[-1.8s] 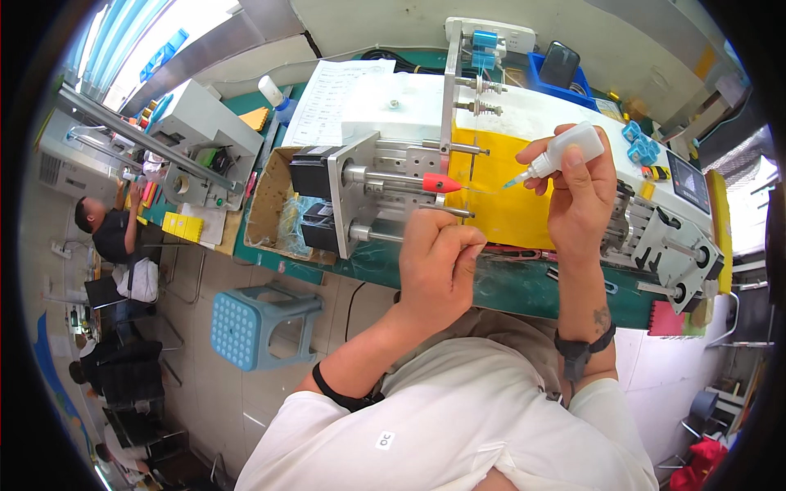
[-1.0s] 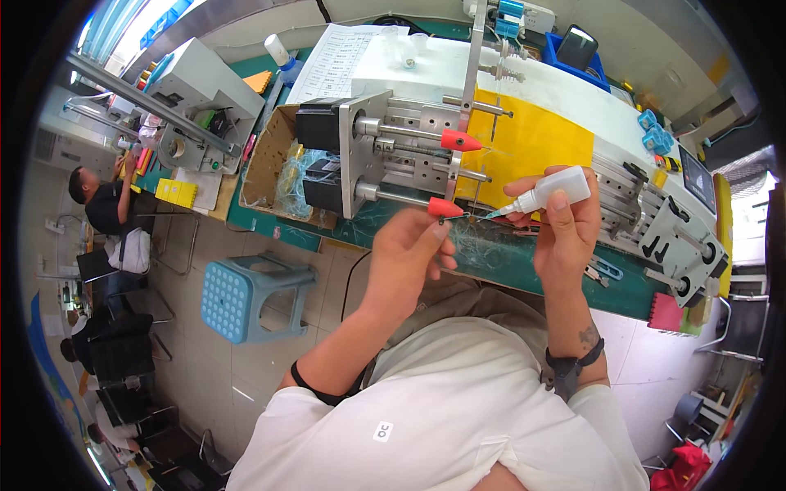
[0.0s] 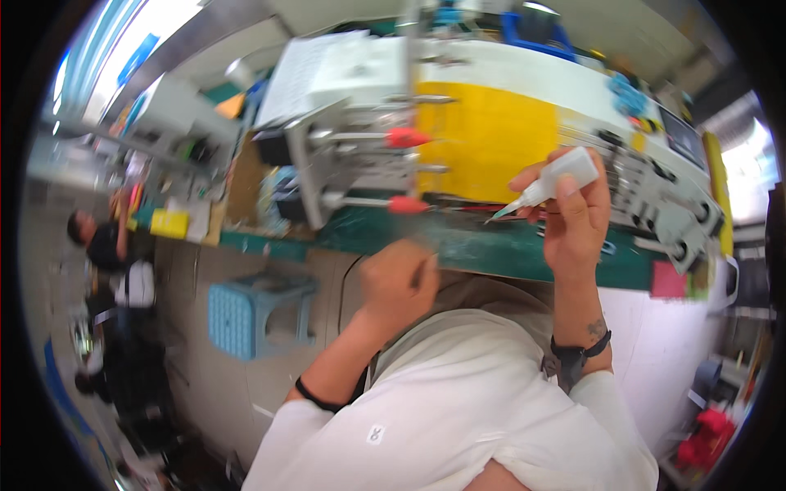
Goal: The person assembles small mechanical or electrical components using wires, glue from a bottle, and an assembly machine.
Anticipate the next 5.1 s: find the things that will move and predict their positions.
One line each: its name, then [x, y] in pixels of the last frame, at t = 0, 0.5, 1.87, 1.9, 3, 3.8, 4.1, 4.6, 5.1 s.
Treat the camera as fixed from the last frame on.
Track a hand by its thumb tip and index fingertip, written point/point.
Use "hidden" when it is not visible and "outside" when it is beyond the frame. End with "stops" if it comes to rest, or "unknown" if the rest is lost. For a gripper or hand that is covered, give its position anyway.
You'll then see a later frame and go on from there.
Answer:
white glue bottle with blue nozzle: [559, 177] [738, 235] hidden hidden hidden hidden hidden hidden hidden
slim silver utility knife: [565, 243] [565, 243] [502, 130] [512, 132] [537, 201] [484, 220] [503, 223] [483, 231] [516, 291]
left hand: [430, 258]/[426, 264] [504, 284]/[522, 265] [431, 198]/[432, 195] [431, 201]/[433, 198] [385, 125]/[406, 106] [440, 243]/[436, 244] [264, 231]/[243, 201] [409, 208]/[420, 203] [455, 201]/[493, 184]
right hand: [557, 176]/[547, 157] [732, 228]/[734, 219] [450, 141]/[448, 142] [452, 141]/[449, 142] [481, 184]/[483, 172] [449, 217]/[447, 209] [466, 217]/[464, 209] [447, 221]/[445, 212] [529, 281]/[527, 264]

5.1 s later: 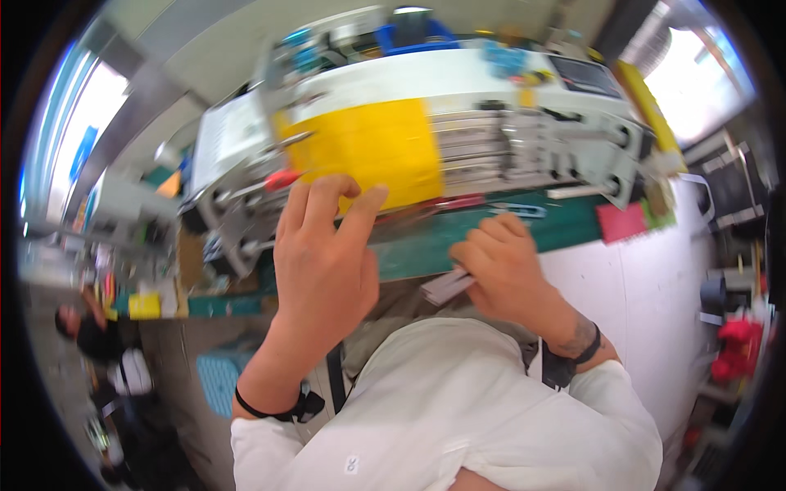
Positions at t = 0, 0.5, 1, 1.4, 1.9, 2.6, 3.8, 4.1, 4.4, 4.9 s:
slim silver utility knife: [450, 285] hidden hidden hidden [489, 216] stops
left hand: [352, 215]/[381, 190] [544, 191]/[542, 185] [569, 190]/[569, 185] [536, 226]/[535, 220] [517, 357]/[513, 356] [556, 267]/[566, 261] [537, 124]/[536, 116] [580, 120]/[577, 118] [543, 146]/[541, 143] [544, 243]/[541, 237]
right hand: [466, 272]/[456, 255] [489, 237]/[500, 207] [484, 244]/[495, 222] [481, 241]/[490, 212] [354, 271]/[355, 257] [580, 258]/[586, 254] [529, 236]/[543, 217] [530, 235]/[543, 216] [529, 238]/[541, 219] [589, 236]/[578, 230]

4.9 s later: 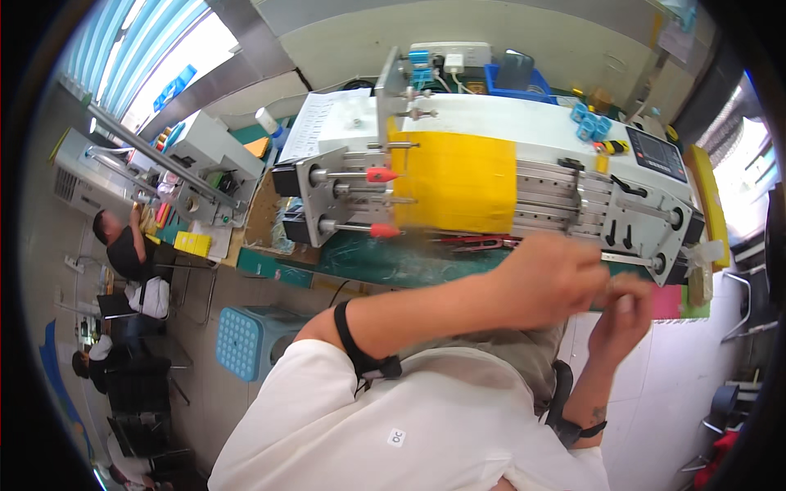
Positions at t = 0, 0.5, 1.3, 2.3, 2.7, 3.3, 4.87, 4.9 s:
small metal component with thin wire: hidden hidden hidden hidden hidden [651, 319] [624, 289] [623, 289]
left hand: [582, 293]/[581, 285] [489, 379]/[496, 377] [576, 290]/[580, 290] [609, 311]/[636, 303] [612, 310]/[638, 301] [615, 311]/[639, 303] [595, 273]/[603, 253] [600, 275]/[608, 254]
right hand: [622, 297]/[614, 289] [388, 234]/[403, 242] [594, 281]/[606, 269] [700, 317]/[699, 318] [664, 331]/[669, 327] [650, 320]/[651, 321] [623, 293]/[624, 300] [622, 293]/[623, 299]

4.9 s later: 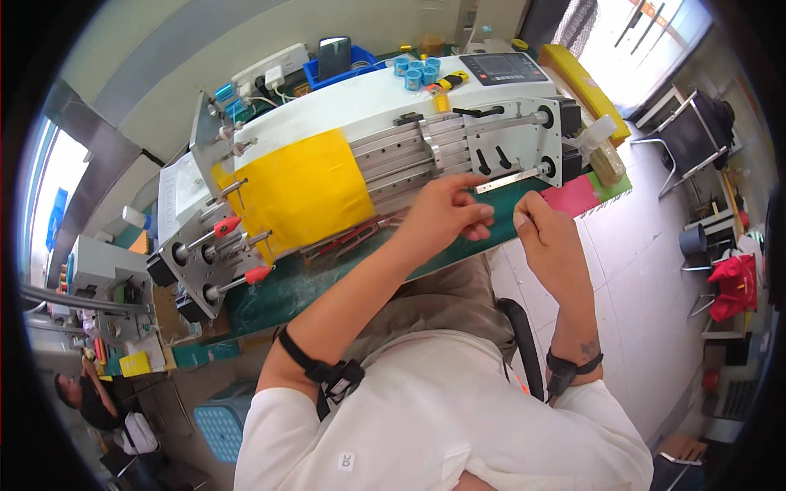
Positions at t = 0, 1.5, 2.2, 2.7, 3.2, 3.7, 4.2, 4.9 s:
small metal component with thin wire: [518, 211] hidden hidden hidden hidden hidden hidden [287, 263]
left hand: [489, 209]/[490, 185] [266, 286]/[252, 281] [169, 326]/[134, 291] [169, 311]/[156, 296] [142, 303]/[140, 303] [170, 309]/[123, 276] [263, 272]/[279, 250] [305, 302]/[302, 287]
right hand: [519, 215]/[524, 220] [382, 246]/[366, 224] [382, 239]/[365, 216] [385, 239]/[369, 216] [386, 235]/[369, 215] [388, 234]/[371, 214] [344, 278]/[314, 251] [317, 295]/[288, 269]

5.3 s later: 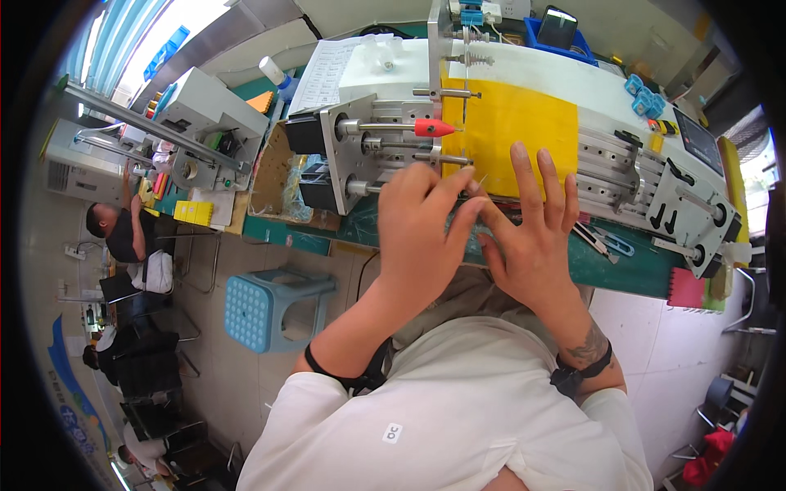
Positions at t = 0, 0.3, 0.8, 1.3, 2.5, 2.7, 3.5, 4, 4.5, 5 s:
small metal component with thin wire: [474, 188] [455, 197] [457, 198] hidden hidden hidden hidden hidden hidden hidden
small metal component with thin wire: hidden hidden hidden hidden [689, 297] [661, 306] hidden hidden hidden [475, 133]
left hand: [471, 201]/[471, 185] [441, 199]/[442, 196] [425, 212]/[423, 212] [592, 312]/[606, 299] [652, 295]/[677, 287] [646, 303]/[662, 296] [643, 226]/[641, 219] [653, 205]/[656, 182] [455, 236]/[478, 146] [484, 171]/[504, 159]
right hand: [489, 234]/[477, 193] [493, 239]/[476, 195] [502, 244]/[487, 201] [677, 310]/[680, 299] [682, 300]/[682, 303] [660, 310]/[664, 315] [708, 195]/[711, 199] [697, 258]/[698, 259] [539, 194]/[546, 178] [516, 143]/[519, 130]

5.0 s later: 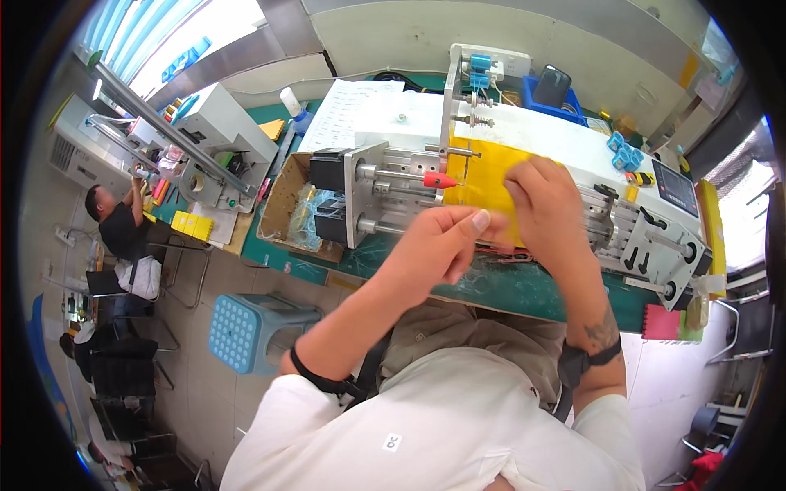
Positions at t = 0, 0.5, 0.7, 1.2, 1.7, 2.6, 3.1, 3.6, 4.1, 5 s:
white glue bottle with blue nozzle: [710, 284] [710, 284] [710, 284] [710, 284] [710, 284] [710, 284] [710, 284] [710, 284] [710, 284] [660, 236]
left hand: [479, 219]/[496, 209] [444, 184]/[470, 180] [458, 229]/[474, 217] [468, 171]/[471, 161] [413, 185]/[411, 187] [455, 323]/[461, 320] [452, 317]/[455, 315] [453, 318]/[456, 315] [452, 321]/[458, 317] [406, 219]/[408, 216]
right hand: [507, 196]/[511, 185] [504, 220]/[499, 182] [493, 210]/[485, 173] [488, 223]/[477, 175] [507, 241]/[502, 208] [632, 352]/[640, 341] [647, 347]/[652, 342] [649, 347]/[650, 343] [682, 346]/[687, 341] [671, 244]/[659, 203]

